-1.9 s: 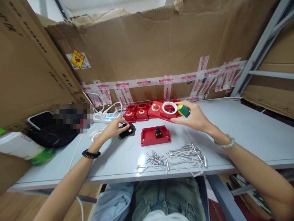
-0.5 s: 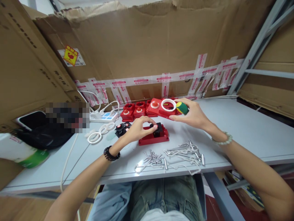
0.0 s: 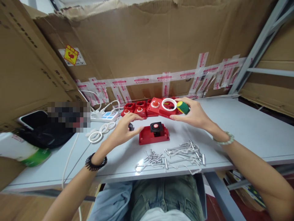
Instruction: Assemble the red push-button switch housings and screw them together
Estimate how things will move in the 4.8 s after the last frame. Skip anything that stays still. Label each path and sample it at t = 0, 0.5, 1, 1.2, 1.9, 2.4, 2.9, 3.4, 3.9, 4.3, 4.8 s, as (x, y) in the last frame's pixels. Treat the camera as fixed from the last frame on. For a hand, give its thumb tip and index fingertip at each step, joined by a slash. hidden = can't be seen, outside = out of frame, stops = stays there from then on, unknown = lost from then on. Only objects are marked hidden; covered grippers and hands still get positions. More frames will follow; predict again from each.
green and yellow screwdriver: (183, 107) (182, 108) (184, 107) (184, 106) (183, 107) (183, 107) (175, 116) (166, 122) (165, 125) stops
red housing cover with white ring: (163, 107) (162, 108) (163, 106) (163, 105) (163, 107) (163, 107) (154, 118) (151, 125) (151, 128) stops
left hand: (143, 128)/(143, 122) (129, 145)/(129, 139) (153, 129)/(154, 122) (157, 128)/(158, 120) (158, 129)/(158, 120) (159, 129)/(158, 122) (151, 124)/(148, 108) (155, 133)/(154, 118) (155, 136)/(153, 121) (154, 137)/(155, 121) (156, 139)/(154, 124)
right hand: (170, 117)/(172, 103) (170, 117)/(172, 103) (171, 115)/(173, 102) (171, 115)/(174, 102) (171, 116)/(173, 101) (171, 117)/(173, 102) (165, 127)/(163, 111) (157, 129)/(159, 125) (161, 132)/(156, 127) (160, 132)/(156, 126) (160, 136)/(155, 127)

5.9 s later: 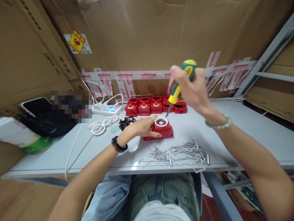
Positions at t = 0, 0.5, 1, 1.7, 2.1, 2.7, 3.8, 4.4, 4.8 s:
green and yellow screwdriver: (177, 90) (135, 97) (171, 124) (173, 121) (194, 99) (184, 102) (182, 105) (182, 107) (177, 103)
small silver screw: hidden hidden hidden (159, 145) (170, 118) stops
right hand: (170, 67)/(173, 87) (132, 85)/(143, 92) (164, 117)/(172, 121) (168, 111)/(176, 115) (191, 87)/(198, 95) (183, 93)/(190, 99) (178, 98)/(185, 103) (178, 102)/(184, 105) (173, 99)/(180, 101)

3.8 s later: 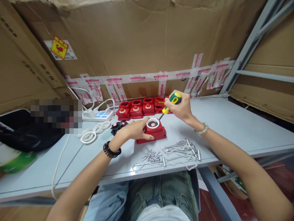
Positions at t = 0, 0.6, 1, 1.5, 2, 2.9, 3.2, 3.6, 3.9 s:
green and yellow screwdriver: (170, 106) (170, 108) (165, 105) (159, 102) (159, 102) (158, 103) stops
right hand: (166, 100)/(173, 104) (166, 103)/(171, 106) (161, 101)/(167, 103) (151, 93)/(153, 83) (153, 93)/(154, 90) (155, 101)/(150, 94) (153, 99)/(152, 92) (155, 101)/(149, 93) (152, 99)/(154, 94)

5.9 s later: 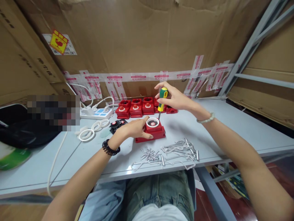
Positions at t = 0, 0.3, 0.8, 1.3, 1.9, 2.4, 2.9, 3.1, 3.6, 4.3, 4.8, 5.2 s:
green and yellow screwdriver: (162, 102) (161, 102) (163, 103) (165, 123) (163, 124) (179, 108) (178, 107) (178, 107) (176, 110) (176, 109) (177, 109) (174, 109)
small silver screw: hidden hidden hidden hidden (154, 149) (161, 131) (162, 129) stops
right hand: (158, 100)/(157, 92) (155, 96)/(158, 91) (157, 103)/(163, 96) (160, 119)/(166, 111) (158, 121)/(164, 113) (175, 101)/(183, 95) (174, 102)/(182, 97) (175, 102)/(183, 97) (171, 107)/(179, 100) (172, 106)/(180, 99) (172, 107)/(180, 99) (167, 106)/(173, 99)

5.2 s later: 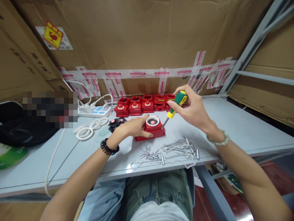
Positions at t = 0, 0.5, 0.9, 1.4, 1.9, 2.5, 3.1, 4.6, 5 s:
green and yellow screwdriver: (175, 107) (167, 109) stops
right hand: (167, 104)/(174, 97) (160, 104)/(160, 95) (162, 105)/(162, 93) (165, 106)/(161, 95) (162, 107)/(157, 94) (161, 106)/(160, 93) (161, 106)/(161, 93) (162, 106)/(162, 94) (161, 113)/(166, 98)

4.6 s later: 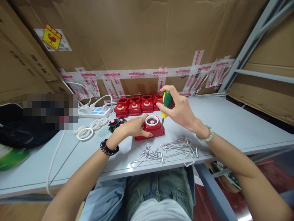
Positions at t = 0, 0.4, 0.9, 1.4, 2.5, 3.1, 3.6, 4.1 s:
green and yellow screwdriver: (165, 108) (166, 108) (156, 120) (153, 121) (159, 118) (161, 113) (154, 100) (152, 102)
red housing cover with white ring: (149, 125) (149, 125) (148, 125) (146, 126) (147, 125) (149, 126) (155, 125) (155, 125)
black button plate with red center: (152, 122) (152, 122) hidden hidden (151, 121) (153, 122) (160, 121) (160, 121)
red rectangular housing base: (150, 134) (150, 134) (150, 134) (148, 135) (149, 134) (151, 134) (157, 134) (156, 134)
small silver screw: hidden hidden hidden hidden (148, 141) (146, 138) (141, 121) (141, 122)
left hand: (152, 135)/(149, 122) (152, 135)/(150, 122) (151, 135)/(149, 122) (149, 134)/(144, 122) (144, 138)/(144, 123) (147, 138)/(147, 124) (153, 138)/(150, 123) (153, 138)/(149, 123)
right hand: (160, 105)/(161, 94) (160, 112)/(164, 97) (151, 120)/(157, 105) (147, 126)/(152, 112) (152, 120)/(160, 103) (156, 113)/(164, 97) (151, 97)/(158, 87) (146, 101)/(153, 91)

